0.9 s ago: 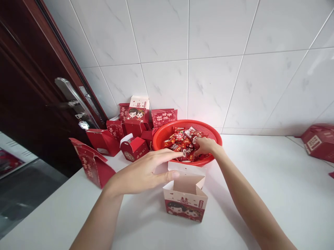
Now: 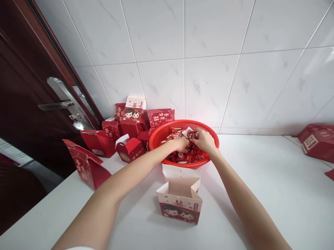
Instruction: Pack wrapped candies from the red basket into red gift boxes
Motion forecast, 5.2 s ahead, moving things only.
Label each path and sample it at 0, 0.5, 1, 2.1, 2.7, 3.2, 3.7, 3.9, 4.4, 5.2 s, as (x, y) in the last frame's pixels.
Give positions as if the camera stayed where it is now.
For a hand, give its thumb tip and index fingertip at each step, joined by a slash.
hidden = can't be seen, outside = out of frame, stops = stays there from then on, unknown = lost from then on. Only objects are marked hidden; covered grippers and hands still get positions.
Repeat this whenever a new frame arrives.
bunch of red wrapped candies: (193, 135) (193, 135) (194, 136) (186, 134) (191, 135) (196, 134) (194, 133) stops
left hand: (186, 153)/(185, 153) (182, 148)/(186, 150) (189, 153)/(187, 149) (182, 136)/(183, 135) (170, 161)/(174, 155) (178, 143)/(178, 135) (177, 138)/(181, 134) (177, 138)/(180, 134) (165, 138)/(170, 136) (169, 152)/(177, 147)
right hand: (194, 139)/(192, 132) (195, 139)/(193, 133) (194, 140)/(192, 135) (184, 138)/(186, 137) (189, 133)/(190, 134) (192, 129)/(193, 133) (192, 131)/(192, 133) (193, 137)/(191, 134) (192, 139)/(190, 134) (192, 139)/(189, 134)

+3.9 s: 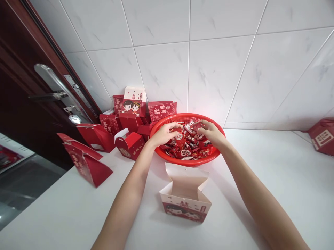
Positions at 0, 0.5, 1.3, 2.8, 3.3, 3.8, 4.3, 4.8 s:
bunch of red wrapped candies: (198, 127) (198, 130) (197, 129) (194, 127) (195, 128) (192, 131) stops
left hand: (179, 133)/(183, 129) (166, 132)/(172, 131) (171, 147)/(179, 142) (188, 126)/(187, 128) (188, 128)/(186, 129) (191, 134)/(187, 134) (192, 133)/(189, 134) (190, 130)/(185, 132)
right hand: (197, 131)/(195, 128) (197, 134)/(194, 128) (196, 134)/(193, 129) (190, 134)/(189, 123) (198, 126)/(193, 121) (192, 124)/(195, 125) (188, 129)/(188, 129) (188, 133)/(187, 132)

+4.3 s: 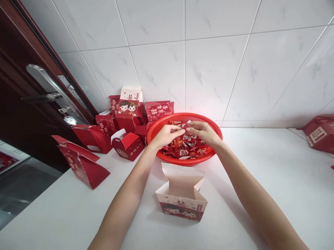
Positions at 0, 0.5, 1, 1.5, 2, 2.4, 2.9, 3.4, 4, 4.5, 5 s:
bunch of red wrapped candies: (187, 129) (187, 129) (192, 127) (194, 126) (194, 127) (194, 125) (196, 125) (195, 125) stops
left hand: (188, 132)/(186, 134) (186, 130)/(182, 132) (178, 126)/(179, 128) (174, 143)/(180, 141) (179, 150)/(185, 145) (191, 143)/(193, 140) (191, 141)/(189, 142) (187, 138)/(188, 141) (188, 133)/(185, 140) (191, 132)/(188, 136) (192, 137)/(189, 135)
right hand: (185, 128)/(185, 129) (184, 133)/(184, 132) (190, 124)/(189, 125) (192, 124)/(192, 125) (191, 124)/(192, 126) (192, 123)/(193, 126) (193, 122)/(194, 124) (192, 123)/(193, 124) (191, 129)/(192, 124) stops

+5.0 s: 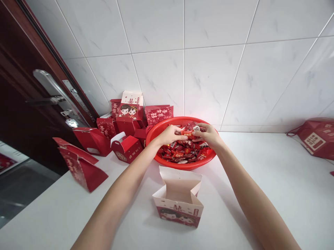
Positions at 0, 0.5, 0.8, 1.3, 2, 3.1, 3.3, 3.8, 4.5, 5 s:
left hand: (191, 141)/(188, 139) (190, 142)/(187, 141) (188, 141)/(188, 139) (187, 131)/(187, 127) (188, 135)/(186, 129) (187, 135)/(186, 124) (187, 135)/(187, 124) (185, 131)/(186, 123) (178, 131)/(177, 132) (178, 139)/(177, 136)

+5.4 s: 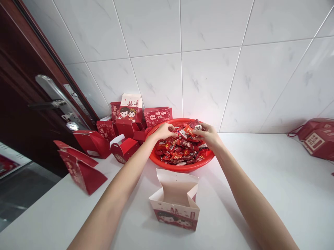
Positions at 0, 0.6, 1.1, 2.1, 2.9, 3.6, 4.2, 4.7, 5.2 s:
bunch of red wrapped candies: (194, 129) (187, 125) (189, 125) (173, 181) (177, 180) (173, 186) (173, 188) (174, 189) (176, 178)
left hand: (179, 136)/(174, 133) (169, 126)/(165, 125) (177, 134)/(175, 129) (165, 191)/(169, 185) (159, 198)/(175, 179) (159, 201)/(171, 181) (160, 204)/(171, 181) (158, 205)/(176, 186) (159, 202)/(177, 183)
right hand: (191, 130)/(193, 126) (187, 126)/(190, 123) (188, 128)/(189, 119) (182, 180)/(162, 175) (181, 178)/(167, 177) (176, 189)/(164, 183) (172, 189)/(166, 192) (175, 188)/(163, 190) (178, 183)/(172, 189)

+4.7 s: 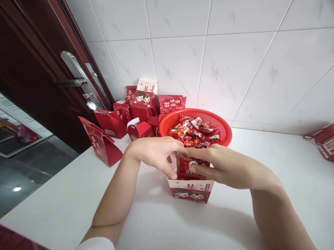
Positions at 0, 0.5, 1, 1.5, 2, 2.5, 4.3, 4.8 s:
red and cream gift box with cartoon couple: (191, 181) (191, 179) (192, 179) (201, 178) (200, 176) (198, 175) hidden hidden
bunch of red wrapped candies: (192, 167) (194, 158) hidden hidden hidden hidden hidden hidden
left hand: (176, 179)/(190, 166) (176, 177)/(192, 164) (179, 176)/(193, 161) (188, 182)/(195, 162) (190, 157)/(203, 148) (188, 155)/(187, 155) (201, 172)/(202, 167) (168, 161)/(173, 156)
right hand: (193, 166)/(181, 167) (195, 162)/(189, 167) (199, 157)/(193, 161) (216, 178)/(214, 161) (211, 161)/(214, 161) (209, 166)/(213, 162) unknown

